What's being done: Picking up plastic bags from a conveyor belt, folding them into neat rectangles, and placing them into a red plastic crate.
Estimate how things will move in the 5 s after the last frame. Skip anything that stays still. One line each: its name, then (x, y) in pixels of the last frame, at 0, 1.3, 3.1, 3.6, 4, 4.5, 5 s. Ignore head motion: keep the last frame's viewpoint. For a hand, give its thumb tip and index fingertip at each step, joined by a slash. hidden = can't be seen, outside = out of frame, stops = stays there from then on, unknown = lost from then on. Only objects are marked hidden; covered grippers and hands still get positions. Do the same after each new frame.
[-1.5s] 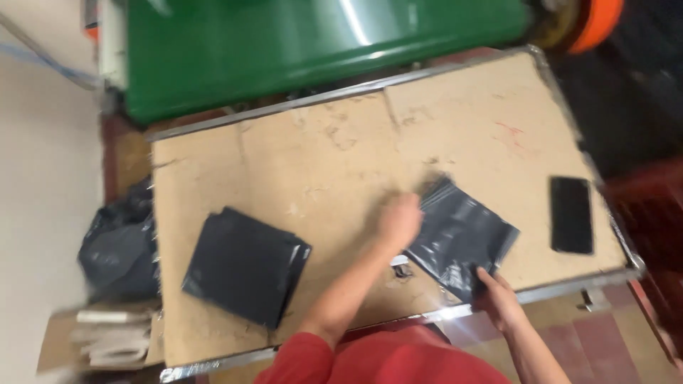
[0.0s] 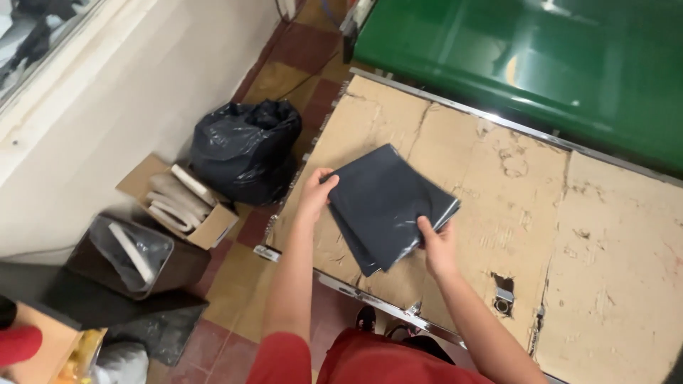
black plastic bag: (374, 229) (430, 238) hidden hidden hidden hidden hidden
black plastic bag: (391, 205) (510, 253) outside outside hidden hidden hidden
left hand: (338, 177)/(334, 174) (449, 216)/(449, 205) outside outside (523, 296)/(525, 294) (399, 163)/(386, 143) (443, 192)/(444, 181)
right hand: (420, 214)/(429, 212) (452, 241)/(485, 210) unknown

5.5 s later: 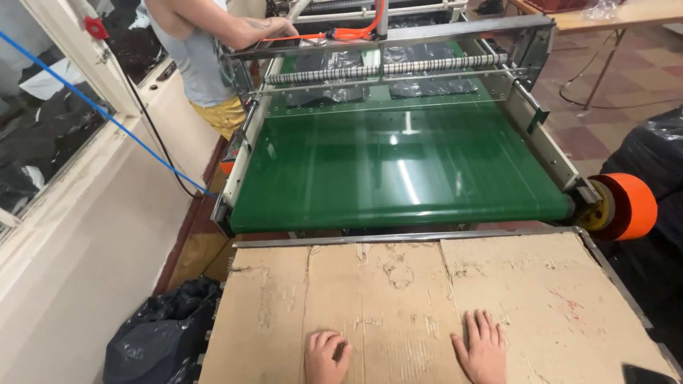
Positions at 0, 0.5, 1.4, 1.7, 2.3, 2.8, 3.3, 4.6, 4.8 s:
black plastic bag: (329, 79) (329, 79) (329, 79) (329, 79) (294, 306) outside (311, 352) (304, 348) (308, 345)
left hand: (349, 345)/(345, 342) (345, 334)/(344, 332) (324, 235)/(335, 240) (302, 238)/(321, 239) outside outside outside outside outside
right hand: (452, 336)/(468, 312) (453, 331)/(467, 314) (470, 243)/(465, 247) (475, 224)/(458, 235) outside/(420, 359) outside (407, 376)/(417, 364) outside (405, 376)/(427, 371)

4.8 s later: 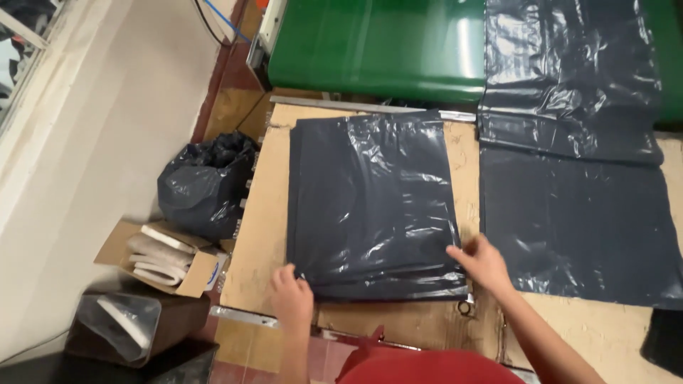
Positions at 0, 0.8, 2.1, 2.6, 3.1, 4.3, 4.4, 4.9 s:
black plastic bag: (374, 208) (385, 217) (373, 263) (383, 262) (332, 259) (331, 241) stops
black plastic bag: (574, 155) (574, 155) (574, 155) (574, 155) (560, 172) (529, 294) (547, 307) (474, 230)
left hand: (297, 283)/(292, 268) (300, 169)/(337, 180) (318, 310)/(316, 293) (308, 239)/(325, 251) (299, 235)/(281, 230) outside (566, 342)/(564, 352) (463, 147)/(448, 143)
right hand: (445, 250)/(465, 249) (426, 167)/(424, 160) (359, 305)/(370, 256) (401, 287)/(397, 288) (492, 281)/(526, 265) outside outside (596, 183)/(606, 189)

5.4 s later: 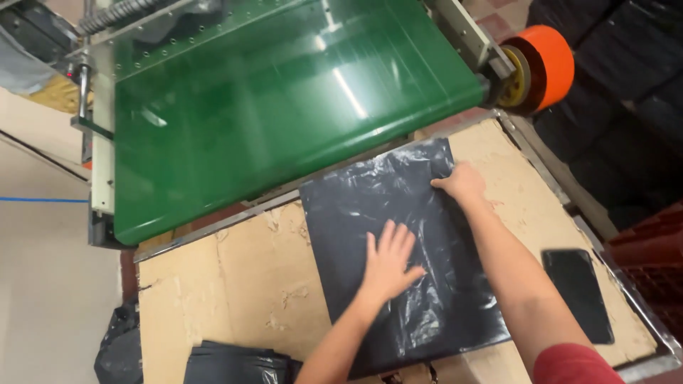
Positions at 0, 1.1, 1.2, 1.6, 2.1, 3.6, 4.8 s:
black plastic bag: (240, 365) (240, 365) (240, 365) (240, 365) (240, 365) (240, 365) outside
black plastic bag: (403, 256) (426, 311) (426, 316) (432, 309) (435, 317) outside outside
left hand: (420, 266)/(407, 232) (341, 283)/(324, 270) (352, 285)/(333, 271) (397, 287)/(377, 258) (379, 376)/(374, 379) outside (226, 380)/(208, 362)
right hand: (429, 183)/(457, 177) (535, 343)/(518, 321) (491, 348)/(487, 311) (414, 281)/(423, 245) outside/(400, 347) (438, 359)/(433, 326) (239, 363)/(255, 298)

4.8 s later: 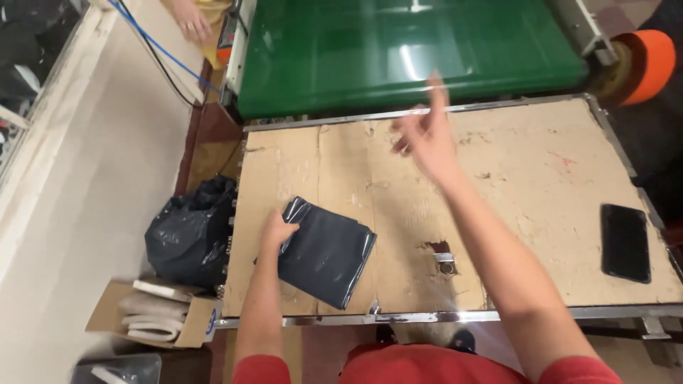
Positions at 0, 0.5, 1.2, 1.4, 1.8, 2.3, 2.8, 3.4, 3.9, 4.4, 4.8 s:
black plastic bag: (320, 258) (459, 249) outside outside outside hidden hidden hidden hidden hidden hidden
black plastic bag: (326, 251) (500, 246) outside outside outside outside outside outside hidden hidden hidden
left hand: (301, 226)/(286, 212) (470, 210)/(458, 187) outside outside outside outside outside (671, 294)/(660, 287) (428, 288)/(418, 273) (331, 215)/(331, 213) (330, 212)/(329, 217)
right hand: (405, 122)/(431, 82) (486, 234)/(489, 236) outside outside outside outside outside outside (484, 223)/(504, 200) (489, 218)/(504, 200) (485, 217)/(500, 201)

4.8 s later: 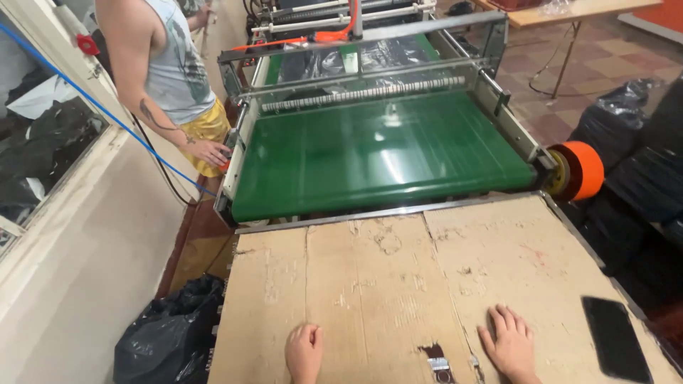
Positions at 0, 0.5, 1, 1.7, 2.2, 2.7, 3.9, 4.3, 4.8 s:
black plastic bag: (312, 66) (312, 66) (312, 66) (325, 138) (297, 232) (280, 300) (249, 331) outside (299, 290)
black plastic bag: (395, 58) (395, 58) (395, 58) (447, 157) (479, 228) stops
left hand: (317, 330)/(317, 336) (334, 258)/(333, 261) (327, 228)/(333, 233) (315, 222)/(311, 235) (319, 361)/(335, 376) outside/(324, 356) outside outside (216, 289)/(233, 279)
right hand: (478, 328)/(490, 309) (459, 245)/(456, 246) (455, 221)/(450, 224) (455, 209)/(454, 217) (411, 327)/(394, 333) (390, 362)/(392, 351) (363, 361)/(352, 343) outside (424, 261)/(412, 256)

